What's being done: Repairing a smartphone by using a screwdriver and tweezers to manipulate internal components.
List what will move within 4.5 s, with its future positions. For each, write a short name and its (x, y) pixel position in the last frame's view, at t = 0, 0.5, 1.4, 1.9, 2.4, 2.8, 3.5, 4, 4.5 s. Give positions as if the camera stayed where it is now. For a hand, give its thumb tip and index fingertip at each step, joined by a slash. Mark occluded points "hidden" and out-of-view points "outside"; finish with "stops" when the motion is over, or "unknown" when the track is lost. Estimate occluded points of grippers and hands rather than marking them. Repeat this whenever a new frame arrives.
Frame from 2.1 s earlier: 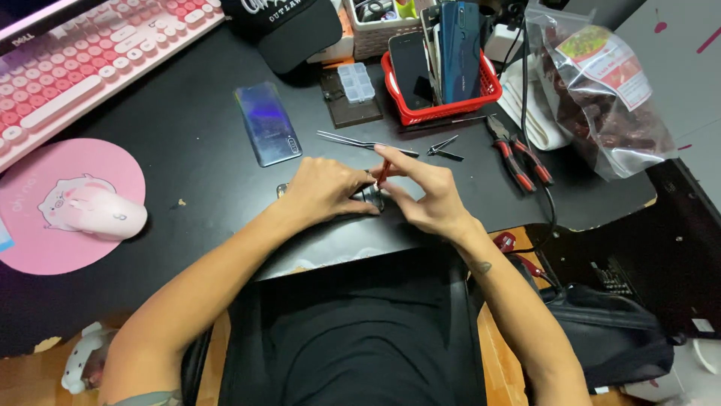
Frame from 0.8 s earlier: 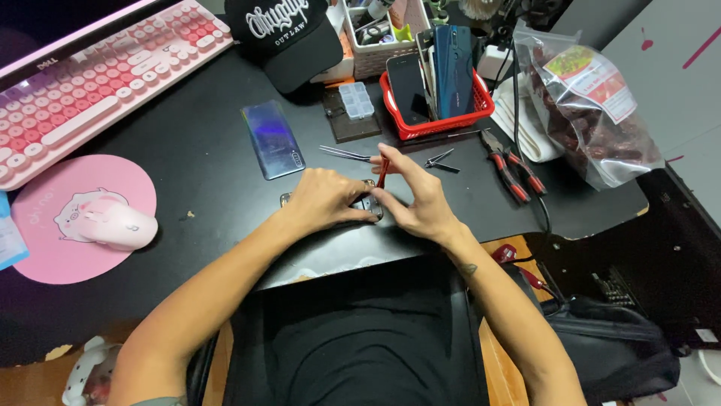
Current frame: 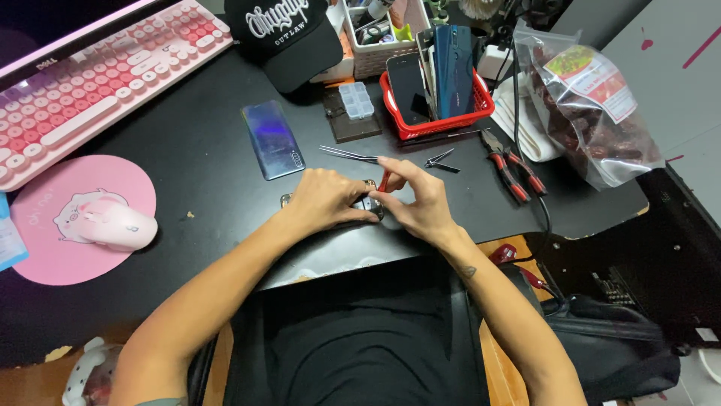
red precision screwdriver: (384, 180) (386, 178) (386, 182) (385, 179) (387, 180) (437, 144) (430, 147) (426, 149) (419, 154)
left hand: (375, 220)/(367, 197) (375, 219)/(371, 194) (377, 221)/(365, 199) (374, 221)/(366, 198) (377, 220)/(361, 201) (354, 132)/(368, 116) (357, 126)/(366, 108) (363, 128)/(361, 106) (379, 193)/(374, 174)
right hand: (372, 193)/(380, 159) (377, 194)/(384, 153) (374, 193)/(380, 158) (375, 191)/(380, 155) (375, 193)/(380, 159) (420, 149)/(462, 106) (413, 153)/(447, 112) (408, 155)/(443, 113) (401, 162)/(434, 118)

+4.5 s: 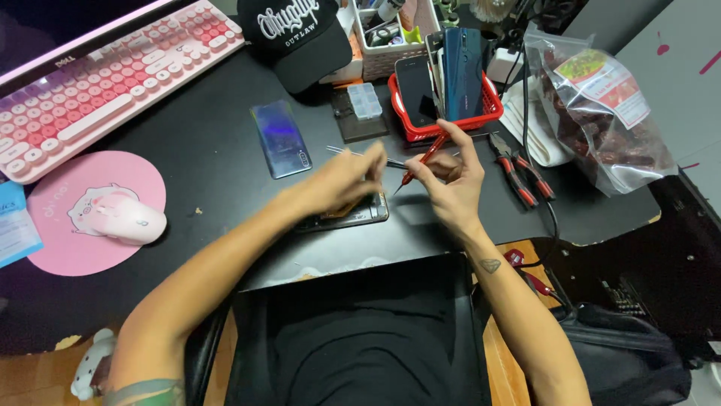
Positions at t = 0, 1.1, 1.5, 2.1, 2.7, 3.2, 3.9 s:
red precision screwdriver: (426, 156) (420, 165) (416, 168) (413, 170) (410, 172) (400, 186) (397, 189)
left hand: (384, 193)/(380, 175) (382, 205)/(386, 157) (381, 210)/(385, 150) (383, 210)/(391, 163) (383, 211)/(385, 172) (392, 218)/(388, 187) (390, 217)/(394, 186)
right hand: (407, 163)/(442, 119) (400, 169)/(437, 128) (399, 173)/(429, 135) (395, 176)/(426, 136) (393, 181)/(418, 142) (400, 195)/(397, 155) (398, 195)/(393, 165)

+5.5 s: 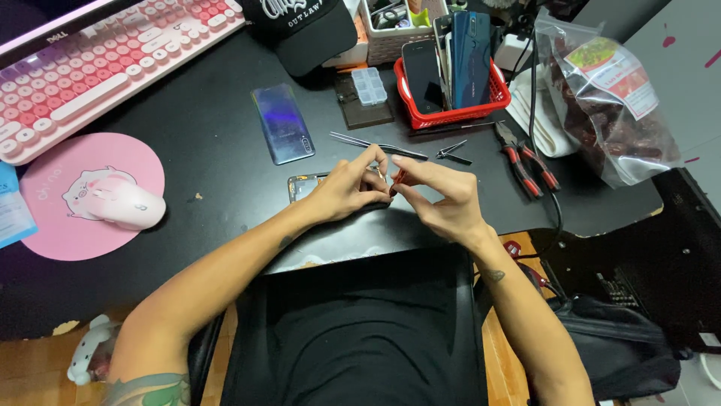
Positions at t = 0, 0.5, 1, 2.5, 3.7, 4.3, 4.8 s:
red precision screwdriver: (398, 178) (397, 180) (419, 161) (408, 170) (400, 175) (396, 170) (393, 170)
left hand: (390, 202)/(388, 175) (391, 201)/(388, 175) (383, 219)/(391, 172) (383, 204)/(384, 178) (381, 204)/(377, 171) stops
right hand: (396, 185)/(394, 159) (396, 185)/(391, 162) (416, 163)/(430, 123) (406, 173)/(414, 140) (391, 178)/(396, 156) (382, 181)/(399, 140) (379, 188)/(393, 140)

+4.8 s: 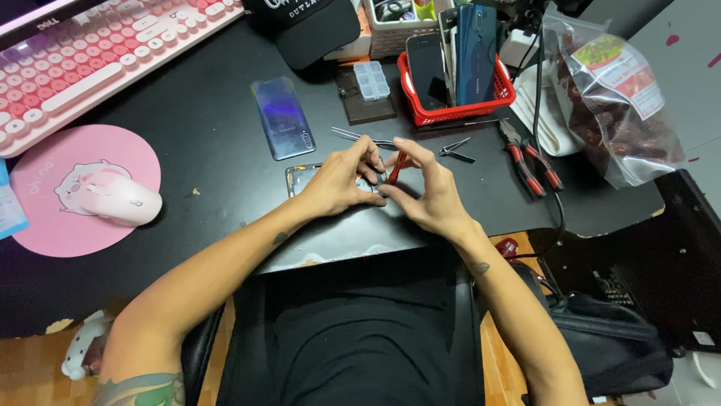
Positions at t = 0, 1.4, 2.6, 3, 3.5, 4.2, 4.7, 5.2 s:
left hand: (383, 208)/(377, 166) (382, 204)/(368, 187) stops

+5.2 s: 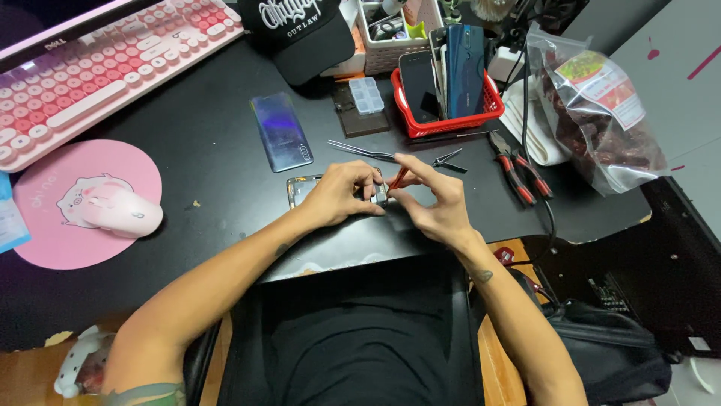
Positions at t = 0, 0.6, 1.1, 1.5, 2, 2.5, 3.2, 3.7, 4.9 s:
red precision screwdriver: (398, 178) (396, 178) (399, 177) (401, 175) (432, 156) (427, 159) (427, 159) (426, 159) (419, 166)
left hand: (381, 214)/(366, 198) (382, 215)/(366, 201) (381, 214)/(366, 200) (381, 215)/(368, 198) (360, 112)/(369, 99) (370, 110)/(378, 102) (359, 110)/(375, 102) (369, 127)/(378, 106) (382, 213)/(360, 206)
right hand: (390, 190)/(396, 155) (383, 188)/(390, 158) (390, 185)/(397, 153) (392, 180)/(403, 145) (429, 156)/(450, 122) (422, 161)/(439, 126) (423, 159)/(439, 125) (423, 158)/(438, 125) (423, 160)/(433, 130)

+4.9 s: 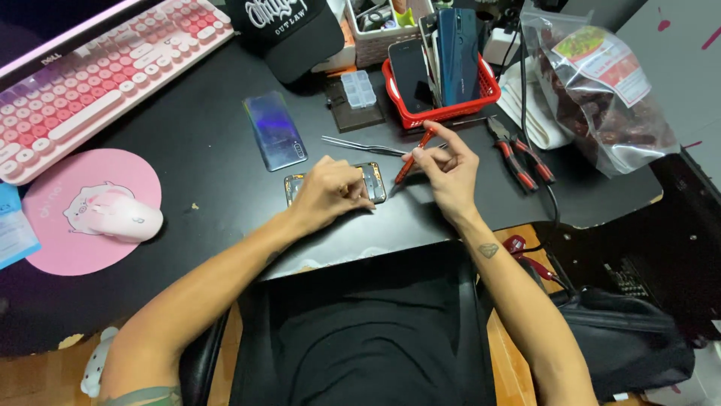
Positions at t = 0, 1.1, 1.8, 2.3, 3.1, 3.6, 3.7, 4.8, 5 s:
red precision screwdriver: (413, 157) (412, 159) (410, 165) (408, 167) (394, 172) (384, 173) (385, 174) (377, 184) (374, 185)
left hand: (376, 207)/(353, 200) (374, 191)/(360, 202) (378, 200)/(356, 208) (375, 198)/(355, 209) (377, 194)/(349, 200) (373, 198)/(357, 189) (373, 208)/(360, 183) (366, 208)/(357, 173) (366, 208)/(358, 173)
right hand: (416, 151)/(425, 120) (415, 154)/(430, 126) (415, 160)/(430, 129) (410, 164)/(427, 134) (394, 175)/(398, 151) (382, 183)/(382, 149) (383, 183)/(383, 148) (375, 187)/(372, 165) (374, 190)/(368, 173)

